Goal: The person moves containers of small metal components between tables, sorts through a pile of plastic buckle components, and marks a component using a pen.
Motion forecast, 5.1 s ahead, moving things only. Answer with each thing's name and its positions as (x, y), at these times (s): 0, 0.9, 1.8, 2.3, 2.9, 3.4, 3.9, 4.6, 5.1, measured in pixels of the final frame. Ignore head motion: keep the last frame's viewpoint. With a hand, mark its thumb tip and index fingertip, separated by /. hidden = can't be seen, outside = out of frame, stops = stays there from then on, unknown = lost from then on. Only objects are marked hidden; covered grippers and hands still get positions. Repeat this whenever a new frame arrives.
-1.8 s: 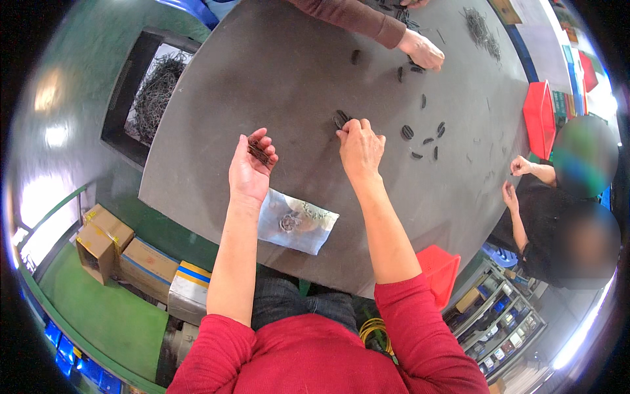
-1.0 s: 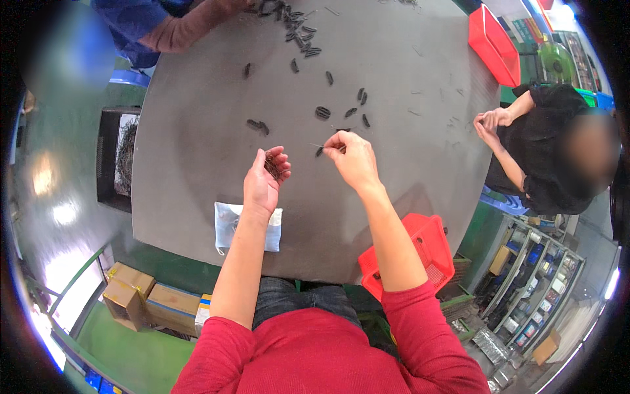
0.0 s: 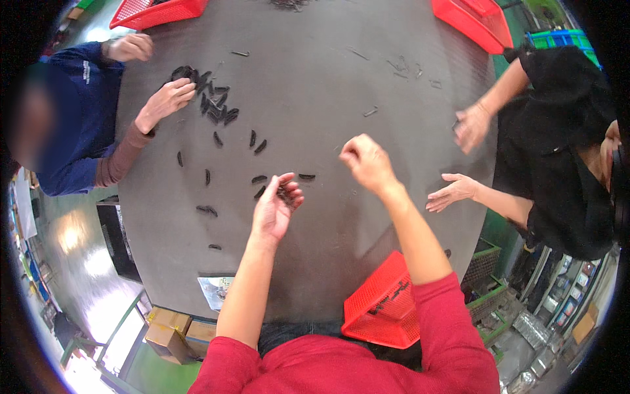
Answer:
group of curved black plastic pieces: (218, 106) (218, 106) (223, 112) (223, 107) (223, 107) (226, 111) (234, 171) (260, 211) (260, 211)
left hand: (274, 176)/(290, 175) (153, 34)/(161, 27) (195, 222)/(178, 217) unknown
right hand: (347, 157)/(350, 153) (326, 189)/(327, 185) (238, 114)/(241, 106) (235, 74)/(232, 69) (253, 91)/(260, 80) (227, 92)/(212, 80) (240, 128)/(227, 109) (394, 269)/(394, 252) (387, 342)/(384, 344)

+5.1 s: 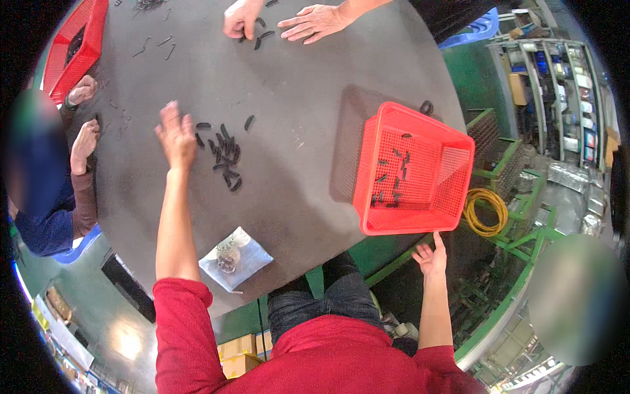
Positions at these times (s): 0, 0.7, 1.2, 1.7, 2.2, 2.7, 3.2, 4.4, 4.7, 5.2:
red plastic mesh basket: (413, 171) (421, 271) (349, 254) (340, 251) (344, 250) (423, 281) (354, 170) (334, 74) stops
large black plastic buckle: (426, 107) (426, 107) (426, 107) (426, 107) (426, 107) (426, 107) (426, 107) (452, 90) (228, 140) (222, 114)
group of curved black plastic pieces: (225, 153) (247, 143) (329, 194) (334, 249) (367, 264) (401, 278) (319, 199) (312, 110) stops
left hand: (192, 120)/(180, 105) (242, 147)/(231, 125) (328, 215)/(331, 197) (307, 145)/(296, 123) (363, 266)/(373, 251) (352, 245)/(350, 221) (290, 210)/(281, 179) outside/(550, 279) unknown
right hand: (438, 231)/(438, 238) (423, 299)/(422, 289) (355, 272)/(354, 267) (347, 266)/(345, 262) (352, 270)/(352, 265) (439, 302)/(441, 290) (407, 178)/(400, 170) (430, 89)/(429, 85) (237, 129)/(236, 119) (233, 112)/(231, 105)

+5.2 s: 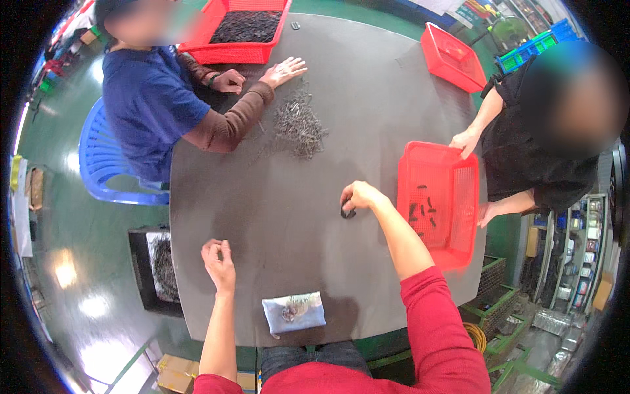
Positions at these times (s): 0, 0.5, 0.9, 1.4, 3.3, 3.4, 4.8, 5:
pile of metal wire hooks: (299, 125) (299, 125) (299, 125) (268, 174) (153, 266) (155, 265) (164, 267) (164, 267)
left hand: (226, 246)/(226, 247) (213, 228)/(200, 215) (212, 228)/(198, 217) (218, 221)/(204, 209) (154, 264)/(158, 257) (148, 261)/(151, 255) (157, 283)/(146, 274) (183, 295)/(172, 285)
right hand: (346, 207)/(344, 198) (385, 85)/(401, 80) (378, 66)/(387, 58) (285, 165)/(284, 145) (159, 270)/(159, 262) (149, 271)/(149, 261) (344, 205)/(357, 192) (344, 208)/(355, 194)

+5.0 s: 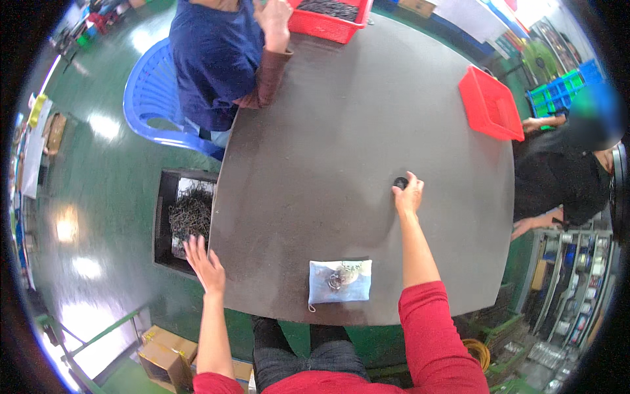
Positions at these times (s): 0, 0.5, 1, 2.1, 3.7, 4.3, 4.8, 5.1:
large black plastic buckle: (400, 184) (315, 279) (112, 283) (93, 32) outside (434, 22) (437, 24) (420, 12)
small black plastic buckle: hidden hidden hidden hidden (371, 38) (371, 38) (375, 46) (413, 18)
left hand: (210, 253)/(200, 238) (180, 305)/(183, 316) (102, 295)/(102, 289) (90, 53)/(95, 51) outside (433, 39)/(425, 38) (436, 43)/(429, 38) (411, 26)/(404, 28)
right hand: (395, 185)/(407, 174) (321, 267)/(325, 260) (138, 281)/(137, 271) (108, 43)/(114, 38) outside (361, 43)/(357, 47) (367, 50)/(363, 53) (410, 19)/(404, 24)

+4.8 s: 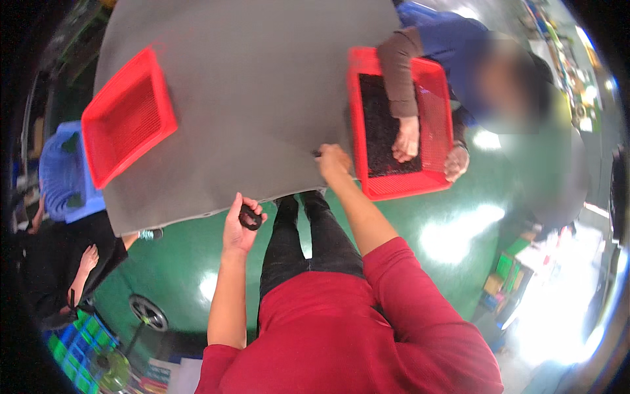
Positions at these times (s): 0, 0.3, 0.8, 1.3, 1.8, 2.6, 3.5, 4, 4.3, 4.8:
large black plastic buckle: (249, 217) (295, 208) (319, 197) (324, 198) (313, 201) (312, 202) (299, 150) (304, 148) stops
small black plastic buckle: (318, 155) (299, 182) (312, 183) (316, 186) (307, 188) (303, 188) (278, 154) (274, 155) (306, 122) (294, 126)
left hand: (236, 196)/(249, 199) (290, 183)/(297, 185) (305, 181)/(306, 185) (308, 184)/(311, 189) (300, 187)/(301, 190) (297, 186)/(297, 189) (282, 155)/(277, 144) (278, 153)/(273, 145) (306, 125)/(304, 116) (297, 124)/(292, 125)
right hand: (322, 156)/(323, 155) (298, 193)/(303, 180) (406, 175)/(403, 176) (402, 170)/(402, 174) (400, 175)/(404, 173) (412, 161)/(407, 157) (392, 155)/(396, 155) (397, 161)/(399, 158) (399, 164)/(397, 161) (406, 146)/(404, 151)

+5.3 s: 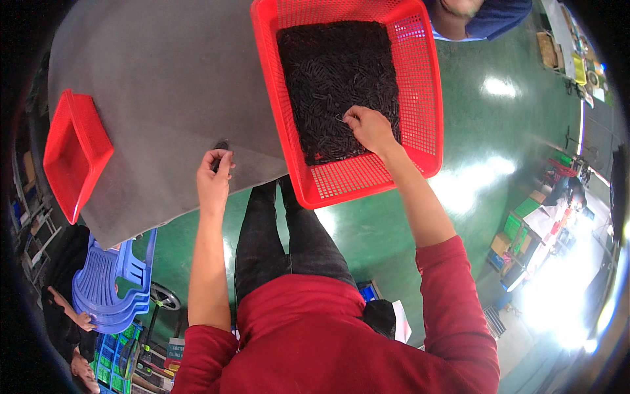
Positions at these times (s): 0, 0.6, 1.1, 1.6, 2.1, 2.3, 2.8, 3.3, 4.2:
small black plastic buckle: (216, 164) (225, 167) (294, 155) (210, 154) (223, 161) (335, 131) (499, 112) (499, 17) (476, 20)
few thin metal hooks: (344, 120) (329, 124) (312, 128) (338, 111) (411, 130) (466, 138) (538, 105) hidden hidden
left hand: (228, 153)/(230, 155) (239, 157)/(240, 159) (309, 149)/(302, 144) (217, 152)/(206, 146) (233, 140)/(240, 135) (386, 137)/(390, 134) (502, 91)/(502, 94) (493, 3)/(495, 6) (468, 10)/(466, 6)
right hand: (348, 122)/(348, 121) (341, 124)/(346, 122) (315, 118)/(307, 122) (341, 121)/(331, 117) (430, 115)/(416, 135) (476, 130)/(466, 145) (542, 98)/(539, 104) outside unknown

